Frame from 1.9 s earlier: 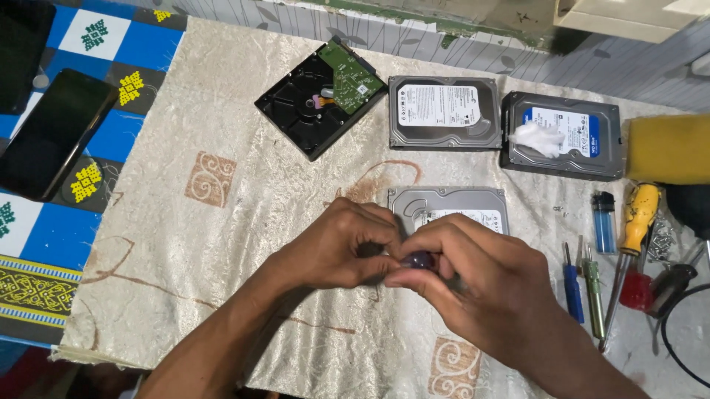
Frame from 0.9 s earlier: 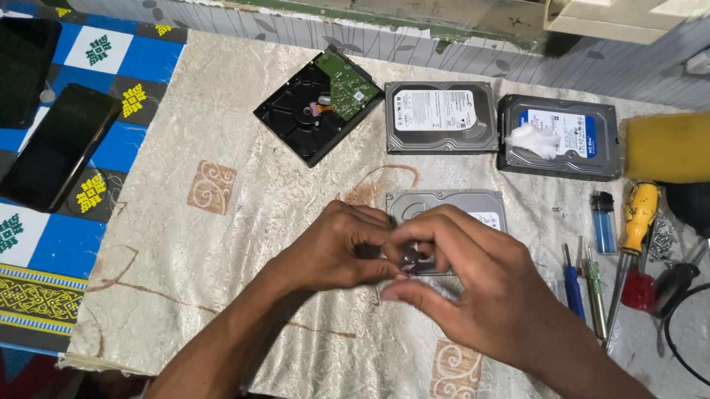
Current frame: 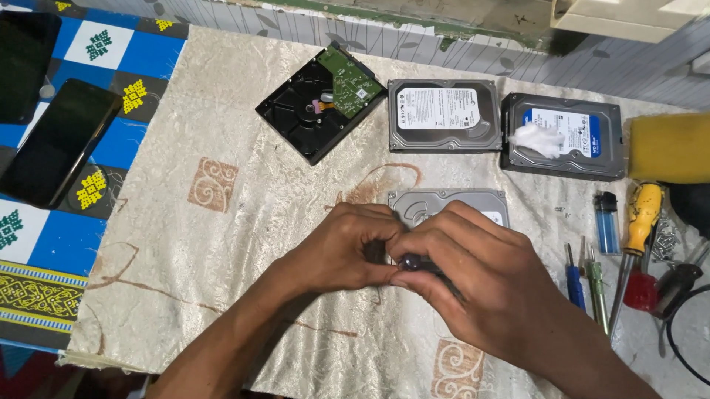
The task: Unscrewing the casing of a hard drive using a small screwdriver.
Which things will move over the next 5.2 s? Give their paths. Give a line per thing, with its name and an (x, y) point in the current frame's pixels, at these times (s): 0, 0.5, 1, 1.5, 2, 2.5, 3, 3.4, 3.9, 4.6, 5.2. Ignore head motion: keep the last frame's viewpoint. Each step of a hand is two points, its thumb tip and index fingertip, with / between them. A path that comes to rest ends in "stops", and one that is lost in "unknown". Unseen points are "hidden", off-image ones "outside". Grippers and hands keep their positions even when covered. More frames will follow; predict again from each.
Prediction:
small screwdriver with translucent blue handle: (409, 263) (403, 262) (418, 246) (477, 235) (654, 199) outside outside outside (622, 205) (456, 148) (544, 124)
left hand: (420, 281)/(385, 264) (407, 279)/(425, 245) (386, 278)/(405, 252) (367, 257)/(382, 253) (388, 266)/(381, 259) (554, 215)/(525, 216) (578, 204)/(572, 215) (591, 204)/(605, 199) (415, 284)/(430, 171) (410, 288)/(420, 162) (407, 287)/(422, 163)
right hand: (388, 277)/(397, 254) (389, 290)/(390, 240) (412, 263)/(409, 235) (467, 252)/(483, 214) (660, 202)/(688, 179) outside outside outside (634, 200)/(690, 172) (455, 145)/(467, 116) (551, 113)/(577, 79)

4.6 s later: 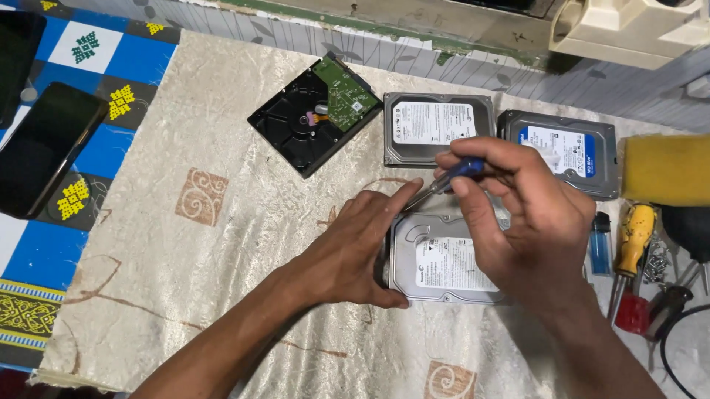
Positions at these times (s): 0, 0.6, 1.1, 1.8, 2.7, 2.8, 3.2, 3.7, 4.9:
small screwdriver with translucent blue handle: (453, 176) (543, 155) (433, 186) (427, 185) (413, 195) (413, 192) (414, 196) (416, 188) (411, 188)
left hand: (402, 311)/(415, 183) (399, 309)/(417, 185) (401, 303)/(411, 178) (403, 302)/(410, 176) (404, 302)/(408, 177) (402, 302)/(409, 187) (400, 300)/(407, 178) (403, 257)/(412, 188) (406, 208)/(406, 200)
right hand: (451, 173)/(464, 145) (550, 145)/(577, 112) (421, 192)/(445, 165) (416, 190)/(438, 166) (388, 204)/(416, 180) (389, 199)/(418, 176) (386, 199)/(396, 185) (423, 188)/(413, 166) (406, 195)/(413, 167)

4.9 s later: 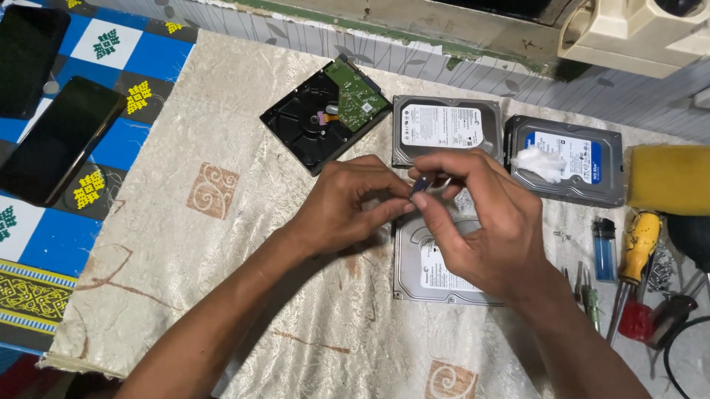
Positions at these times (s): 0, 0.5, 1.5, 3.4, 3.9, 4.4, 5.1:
small screwdriver with translucent blue handle: (420, 186) (425, 193) (434, 188) outside hidden hidden (502, 197)
left hand: (414, 208)/(414, 199) (420, 217)/(421, 213) (421, 213)/(408, 210) (474, 215)/(490, 203) (548, 226)/(570, 223) (521, 209)/(532, 206) (432, 234)/(443, 215)
right hand: (415, 193)/(423, 166) (412, 195)/(455, 124) (400, 199)/(423, 177) outside unknown

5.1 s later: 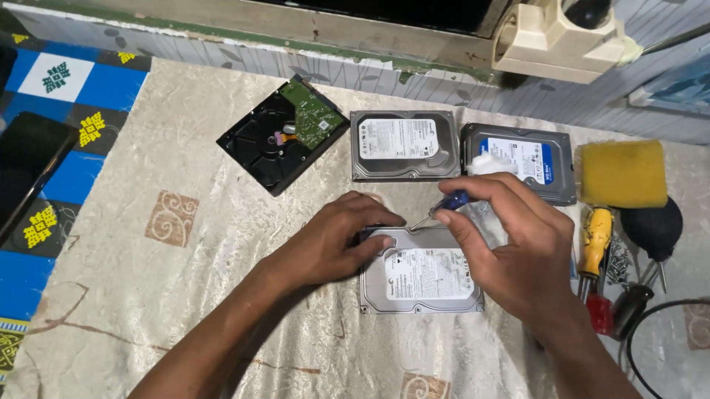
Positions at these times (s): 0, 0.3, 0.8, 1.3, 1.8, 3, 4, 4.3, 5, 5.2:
small screwdriver with translucent blue handle: (446, 205) (444, 204) (447, 196) (434, 230) (437, 231) (440, 213) (426, 224) (433, 205) (445, 205) (447, 208)
left hand: (390, 245)/(402, 225) (399, 256)/(401, 225) (395, 253)/(401, 224) (395, 253)/(400, 225) (395, 253)/(401, 225) (396, 254)/(401, 225) (411, 327)/(417, 216) (425, 264)/(432, 210) (430, 226)/(433, 213) (434, 226)/(424, 218)
right hand: (435, 211)/(448, 186) (434, 209)/(446, 186) (437, 196)/(460, 169) (421, 238)/(428, 222) (440, 226)/(421, 223) (415, 218)/(444, 195) (448, 216)/(413, 206) (439, 207)/(428, 185) (446, 211)/(443, 169) (419, 227)/(440, 188)

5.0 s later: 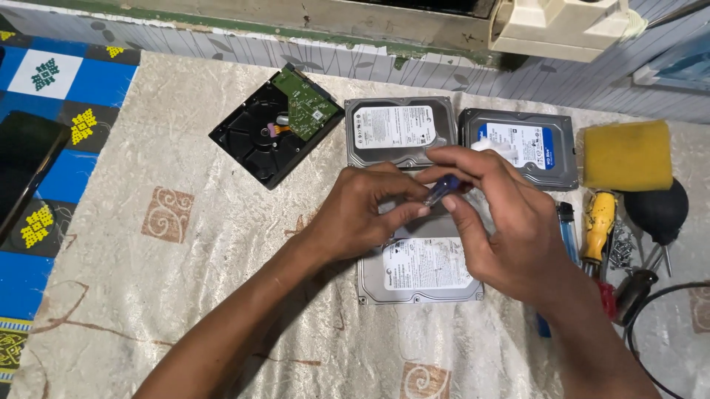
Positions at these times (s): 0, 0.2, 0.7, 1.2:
left hand: (427, 214)/(430, 200) (431, 213)/(420, 205) (426, 216)/(415, 209) (391, 207)/(417, 196)
right hand: (441, 197)/(437, 154) (414, 214)/(435, 173) (412, 213)/(440, 155) (431, 193)/(445, 174)

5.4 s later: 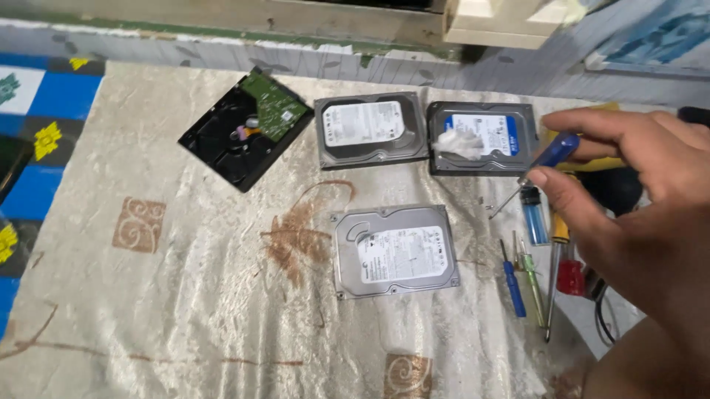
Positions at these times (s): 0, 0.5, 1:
small screwdriver with translucent blue handle: (541, 165) (584, 156) (615, 177)
tiny silver screw: (490, 217) (521, 208) (529, 211)
right hand: (537, 167)/(554, 113) (583, 161)/(604, 113) (600, 181)/(629, 130)

